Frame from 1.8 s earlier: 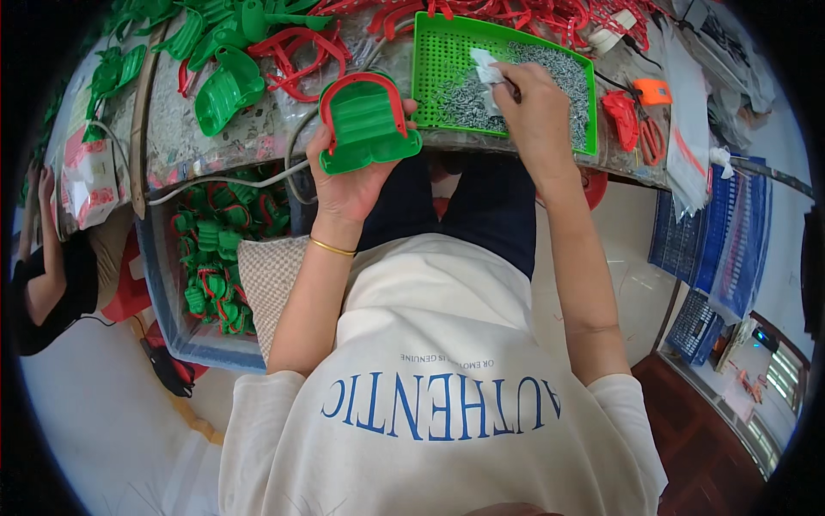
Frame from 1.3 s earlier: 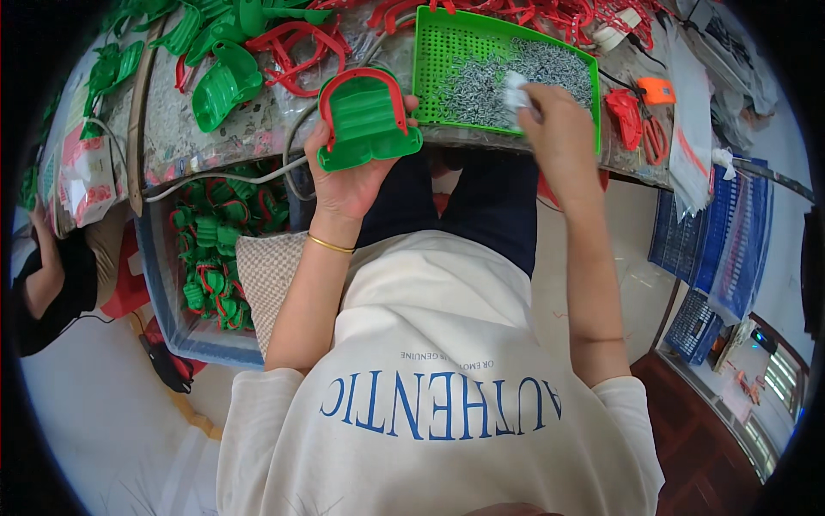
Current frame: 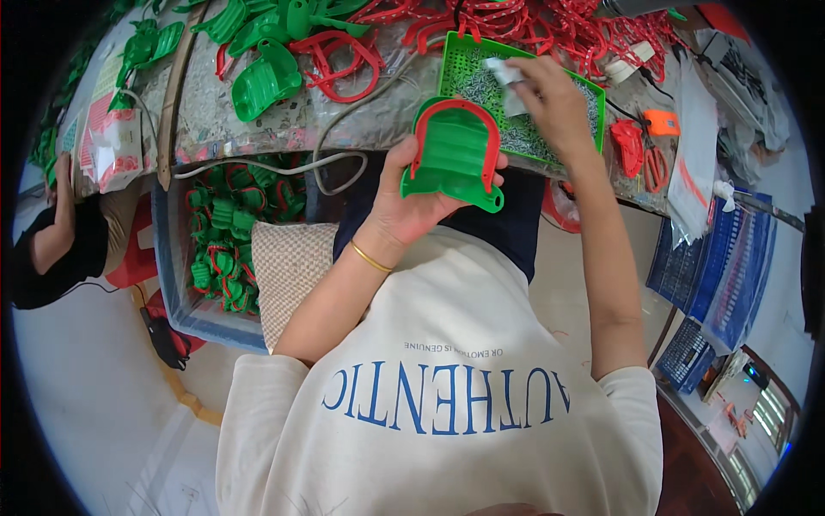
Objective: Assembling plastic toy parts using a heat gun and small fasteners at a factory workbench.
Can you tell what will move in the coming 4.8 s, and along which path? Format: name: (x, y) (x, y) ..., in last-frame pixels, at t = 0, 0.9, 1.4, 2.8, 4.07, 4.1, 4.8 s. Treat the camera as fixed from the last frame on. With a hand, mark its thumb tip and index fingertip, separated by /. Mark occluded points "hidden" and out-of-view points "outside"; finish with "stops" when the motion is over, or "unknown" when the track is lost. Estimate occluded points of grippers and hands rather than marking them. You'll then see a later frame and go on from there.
green toy sled with red rail: (454, 154) (429, 142) stops
crumpled white tissue: (507, 83) (485, 93) (484, 109) (452, 87) (500, 80) (501, 80) (516, 88)
left hand: (398, 126)/(479, 129) (381, 122)/(450, 119) (372, 126)/(444, 120) (375, 122)/(447, 119) stops
right hand: (519, 86)/(510, 68) (502, 102)/(492, 86) (500, 114)/(488, 97) (464, 97)/(455, 81) (496, 85)/(494, 69) (505, 80)/(504, 64) (520, 88)/(521, 80)

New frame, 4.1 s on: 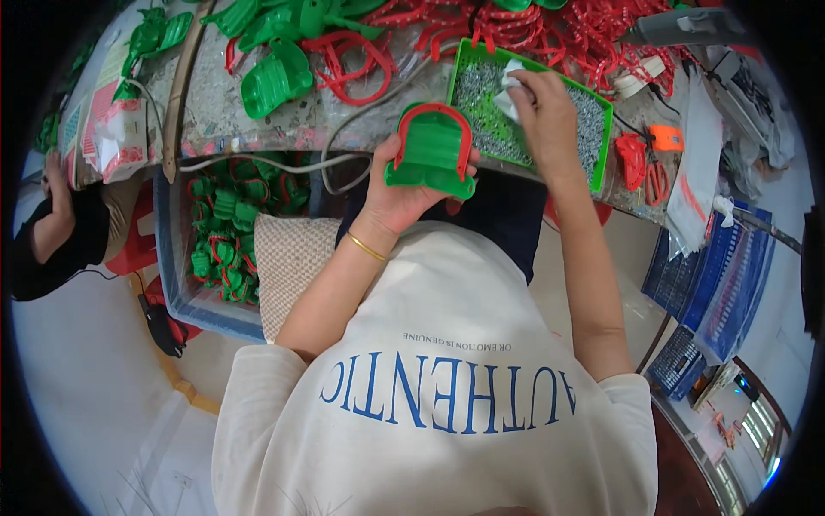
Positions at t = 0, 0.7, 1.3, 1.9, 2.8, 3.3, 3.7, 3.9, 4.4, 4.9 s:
crumpled white tissue: (511, 89) (524, 98) (474, 103) (464, 81) (473, 114) (498, 108) (516, 106) (477, 103) (515, 100) (486, 101)
right hand: (514, 90)/(514, 74) (529, 98)/(531, 90) (479, 113)/(478, 100) (469, 99)/(463, 86) (486, 127)/(476, 117) (500, 114)/(492, 101) (517, 113)/(515, 101) (483, 113)/(482, 101) (518, 106)/(520, 95) (491, 108)/(490, 95)

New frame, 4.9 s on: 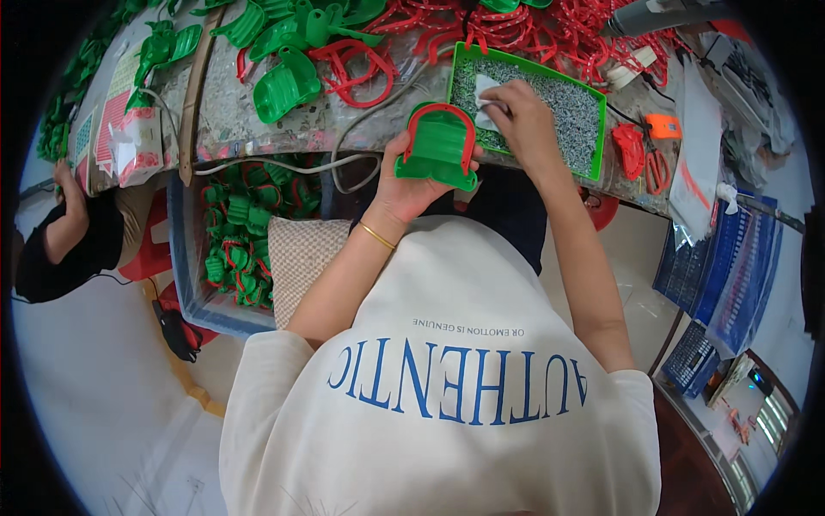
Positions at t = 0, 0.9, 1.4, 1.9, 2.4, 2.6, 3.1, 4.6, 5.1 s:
green toy sled with red rail: (440, 146) (439, 147) (438, 145) (443, 146) (441, 145) (441, 146) (444, 147) (413, 161) (414, 153)
crumpled white tissue: (486, 99) (505, 81) (465, 74) (517, 89) (473, 87) (517, 79) (516, 84) (517, 110) (484, 93)
left hand: (400, 124)/(462, 124) (398, 125)/(461, 125) (400, 124)/(461, 125) (401, 125)/(465, 126) (401, 125)/(464, 125) (402, 127)/(463, 126) (404, 128)/(462, 122) (369, 142)/(436, 135) (372, 137)/(437, 129)
right hand: (491, 105)/(489, 93) (504, 81)/(506, 70) (479, 76)/(478, 65) (522, 87)/(522, 78) (480, 92)/(478, 81) (523, 75)/(525, 65) (521, 77)/(521, 68) (521, 113)/(515, 104) (490, 98)/(486, 87)

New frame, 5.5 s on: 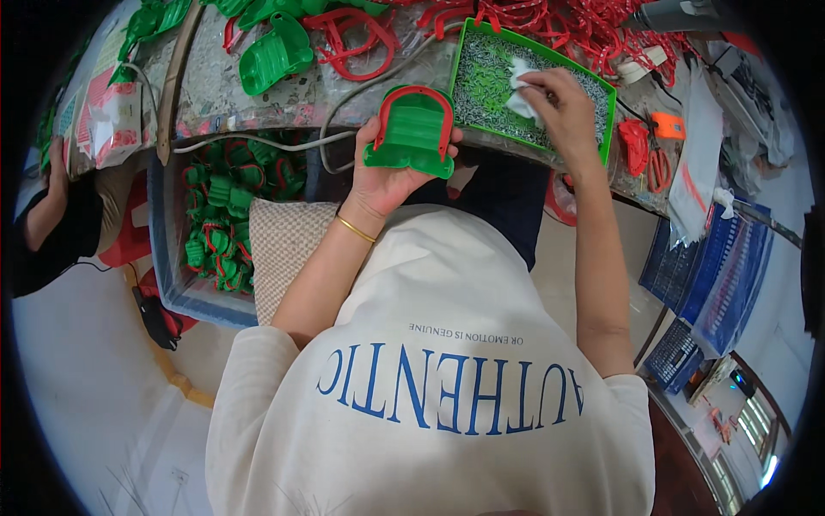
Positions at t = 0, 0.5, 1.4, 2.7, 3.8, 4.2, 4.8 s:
green toy sled with red rail: (412, 132) (409, 139) (397, 117) (409, 142) (400, 147) (402, 148) (391, 150)
crumpled white tissue: (522, 88) (463, 86) (454, 95) hidden (475, 101) (482, 107) (488, 89)
left hand: (367, 113)/(439, 108) (363, 123)/(431, 109) (368, 100)/(421, 89) (362, 120)/(434, 117) (351, 130)/(425, 123) (351, 129)/(429, 123) (343, 134)/(417, 125)
right hand: (525, 91)/(523, 81) (464, 106)/(465, 98) (449, 87)/(449, 82) (464, 107)/(460, 96) (481, 111)/(479, 102) (496, 119)/(490, 112) (496, 103)/(487, 98)

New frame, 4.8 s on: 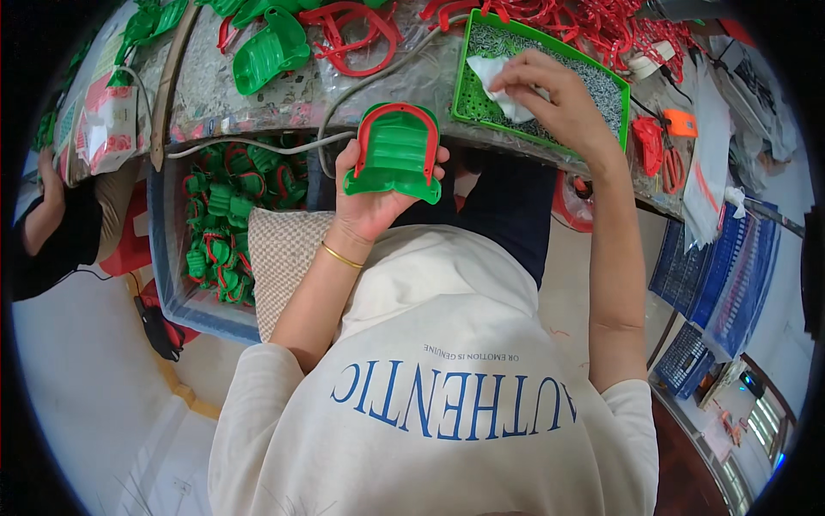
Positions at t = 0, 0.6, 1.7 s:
crumpled white tissue: (498, 85) (480, 101) (535, 115)
right hand: (507, 101)/(497, 95) (501, 115)/(489, 110) (553, 130)/(546, 125)

